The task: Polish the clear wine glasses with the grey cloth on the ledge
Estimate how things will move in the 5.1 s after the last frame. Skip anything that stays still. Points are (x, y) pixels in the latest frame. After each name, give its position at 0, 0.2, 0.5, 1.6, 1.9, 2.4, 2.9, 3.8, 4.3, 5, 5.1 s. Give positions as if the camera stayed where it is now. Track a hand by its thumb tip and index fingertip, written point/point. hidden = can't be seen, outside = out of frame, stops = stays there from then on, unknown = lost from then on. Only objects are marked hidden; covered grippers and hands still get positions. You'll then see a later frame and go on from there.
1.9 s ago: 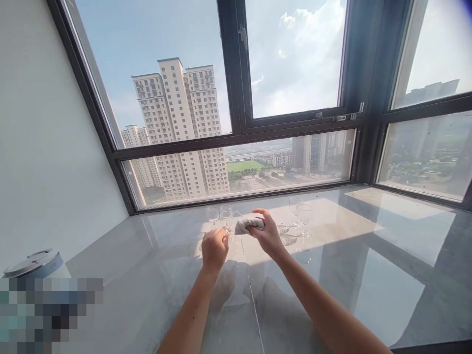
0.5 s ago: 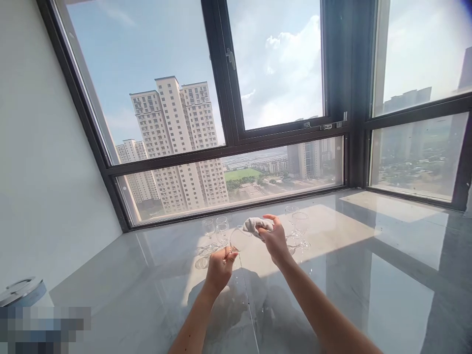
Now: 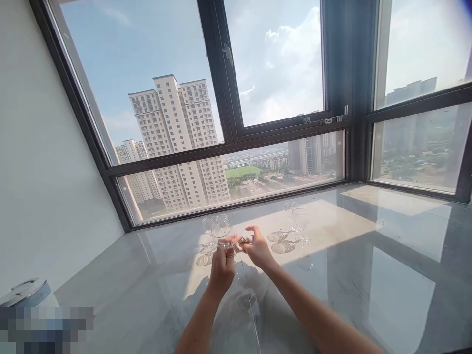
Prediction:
grey cloth: (243, 242) (238, 250) (276, 242) (364, 233) (364, 233) (363, 237) (366, 237) (368, 251) (347, 259) (335, 280) (335, 284)
clear wine glass: (223, 234) (217, 231) (226, 232) (320, 232) stops
left hand: (231, 243)/(239, 239) (231, 239)/(236, 232) (240, 244)/(241, 247) (318, 246)/(316, 246) (313, 247)/(306, 241) (218, 246)/(214, 244) (228, 249)/(222, 245) (223, 251)/(222, 249) (224, 252)/(223, 250) (225, 248)/(222, 243) (226, 248)/(221, 242)
right hand: (243, 243)/(245, 229) (239, 249)/(238, 237) (279, 246)/(280, 231) (366, 235)/(374, 226) (367, 236)/(374, 227) (361, 236)/(374, 229) (364, 235)/(379, 229) (367, 249)/(374, 242) (349, 263)/(355, 254) (338, 281)/(340, 270) (336, 282)/(337, 270)

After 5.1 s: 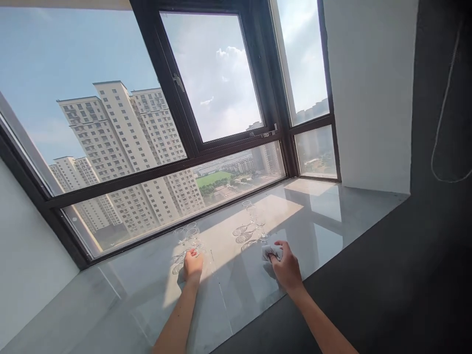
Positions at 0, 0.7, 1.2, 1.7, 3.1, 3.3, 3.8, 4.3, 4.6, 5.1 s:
grey cloth: (272, 253) (263, 252) (252, 253) (265, 248) (262, 249) (265, 251) (267, 249) (274, 251) (259, 257) (264, 254)
clear wine glass: (192, 241) (203, 236) (246, 252) (251, 248) (256, 251) (257, 252) (241, 256) (234, 249) (233, 245) (250, 242)
left hand: (200, 254)/(195, 250) (207, 245)/(208, 244) (235, 252)/(241, 250) (244, 255)/(247, 254) (249, 262)/(250, 262) (249, 261)/(253, 261) (257, 263)/(257, 263) (248, 257)/(247, 258) (245, 250)/(245, 253) (252, 256)/(257, 257)
right hand: (272, 251)/(273, 243) (263, 252)/(262, 243) (259, 257)/(249, 252) (264, 249)/(267, 238) (269, 250)/(263, 236) (268, 252)/(262, 236) (266, 247)/(267, 235) (272, 251)/(275, 242) (261, 256)/(262, 244) (263, 255)/(264, 245)

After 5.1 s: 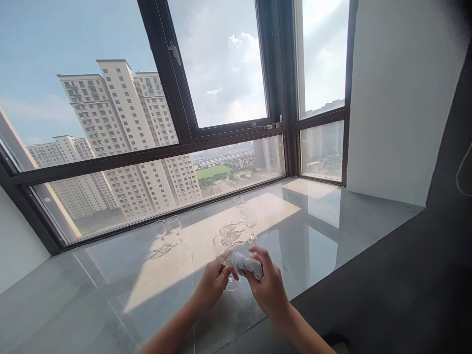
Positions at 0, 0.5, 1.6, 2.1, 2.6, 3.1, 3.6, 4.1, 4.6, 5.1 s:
grey cloth: (247, 265) (249, 260) (245, 270) (267, 247) (267, 248) (264, 249) (258, 246) (237, 258) (255, 243) (243, 256)
clear wine glass: (229, 251) (236, 261) (232, 262) (222, 227) (224, 215) stops
clear wine glass: (174, 227) (174, 227) (174, 227) (174, 227) (174, 227) (174, 227) (179, 229) (229, 251) (238, 252) (233, 251)
left hand: (234, 264)/(239, 264) (224, 269)/(229, 270) (224, 265)/(231, 267) (230, 239)/(229, 241) (229, 225)/(225, 220) (179, 243)/(174, 237) (188, 238)/(189, 238) (220, 254)/(225, 250) (229, 255)/(233, 257) (221, 256)/(225, 249)
right hand: (246, 265)/(248, 253) (251, 261)/(251, 249) (246, 275)/(242, 252) (267, 244)/(272, 232) (266, 245)/(271, 232) (262, 247)/(268, 235) (256, 247)/(261, 233) (246, 261)/(236, 249) (253, 245)/(256, 233) (245, 256)/(245, 246)

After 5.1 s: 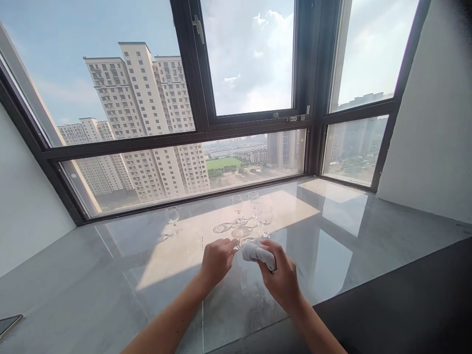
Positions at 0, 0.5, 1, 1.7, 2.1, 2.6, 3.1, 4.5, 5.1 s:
grey cloth: (258, 255) (272, 246) (256, 256) (279, 240) (255, 257) (274, 244) (271, 248) (256, 253) (233, 236)
clear wine glass: (249, 248) (253, 249) (250, 252) (247, 251) (229, 232) (237, 234) (245, 214) stops
clear wine glass: (173, 218) (173, 218) (173, 218) (173, 218) (173, 218) (173, 218) (173, 218) (231, 246) (218, 235)
left hand: (233, 250)/(237, 243) (236, 250)/(241, 253) (232, 252)/(240, 246) (255, 260)/(254, 262) (239, 242)/(241, 246) (243, 242)/(240, 244) (244, 226)/(243, 225) (216, 247)/(220, 245) (213, 241)/(221, 241)
right hand: (261, 255)/(261, 244) (271, 246)/(280, 235) (262, 261)/(259, 241) (276, 241)/(285, 230) (253, 257)/(257, 242) (274, 243)/(283, 234) (272, 246)/(281, 235) (257, 255)/(262, 237) (236, 236)/(237, 223)

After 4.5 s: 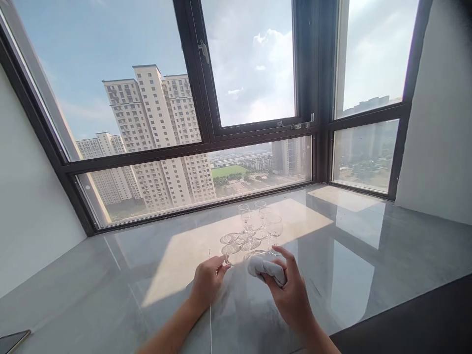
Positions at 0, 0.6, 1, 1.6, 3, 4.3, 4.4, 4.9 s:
grey cloth: (265, 268) (241, 249) (253, 248) (272, 261) (278, 256) (304, 247) (307, 246) (309, 245)
clear wine glass: (239, 260) (224, 248) (232, 250) (252, 265) (257, 266) (250, 259) (250, 254) (255, 230)
left hand: (224, 261)/(227, 258) (220, 254)/(228, 254) (225, 254)/(230, 259) (236, 260)/(244, 264) (250, 273)/(252, 277) (255, 271)/(257, 274) (256, 267)/(257, 268) (255, 247)/(255, 247)
right hand: (267, 270)/(272, 250) (244, 249)/(245, 235) (252, 246)/(261, 233) (272, 264)/(276, 250) (278, 255)/(284, 242) (301, 246)/(311, 236) (305, 245)/(315, 235) (307, 244)/(316, 235)

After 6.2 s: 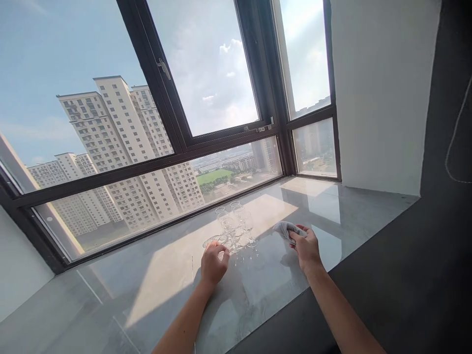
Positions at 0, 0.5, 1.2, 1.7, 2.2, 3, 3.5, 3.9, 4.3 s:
clear wine glass: (248, 227) (248, 227) (248, 227) (248, 227) (240, 238) (163, 254) (159, 246) stops
clear wine glass: (234, 237) (229, 238) (159, 246) (151, 247) stops
left hand: (229, 250)/(231, 255) (239, 265)/(239, 251) (175, 264)/(172, 257) (243, 261)/(244, 245) (252, 270)/(253, 252) (177, 273)/(175, 264) (175, 265)/(171, 256) (196, 275)/(196, 265) (242, 246)/(239, 238)

